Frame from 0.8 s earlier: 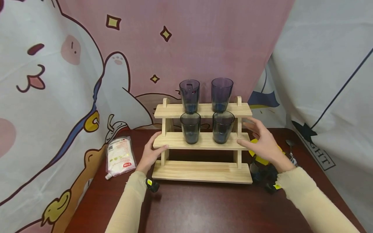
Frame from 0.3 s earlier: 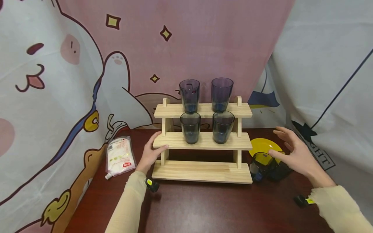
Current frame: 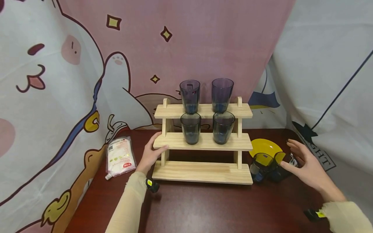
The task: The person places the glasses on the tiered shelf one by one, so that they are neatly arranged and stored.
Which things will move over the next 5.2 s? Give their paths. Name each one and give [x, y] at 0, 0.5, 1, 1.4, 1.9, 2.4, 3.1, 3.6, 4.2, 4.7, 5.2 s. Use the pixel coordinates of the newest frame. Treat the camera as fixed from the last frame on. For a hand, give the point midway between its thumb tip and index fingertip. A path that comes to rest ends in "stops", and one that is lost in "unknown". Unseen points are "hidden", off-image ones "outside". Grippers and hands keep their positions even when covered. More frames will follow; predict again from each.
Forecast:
smoky gray glass tumbler: [282, 167] [282, 167] [283, 167] [286, 169] [292, 175] [289, 173] [243, 162] [216, 162] [201, 162] [195, 162] [193, 162]
right hand: [290, 150] [292, 160] [288, 162] [291, 164] [298, 168] [295, 166] [247, 157] [218, 158] [203, 159] [195, 158] [193, 159]

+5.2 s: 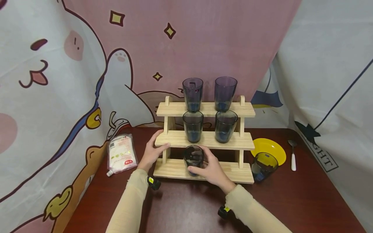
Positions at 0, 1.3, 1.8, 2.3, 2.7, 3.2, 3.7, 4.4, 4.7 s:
smoky gray glass tumbler: [264, 167] [264, 167] [264, 167] [265, 167] [265, 168] [271, 170] [276, 170] [256, 168] [249, 168]
right hand: [195, 157] [262, 158] [273, 158] [266, 160] [266, 161] [272, 164] [275, 164] [256, 164] [249, 163]

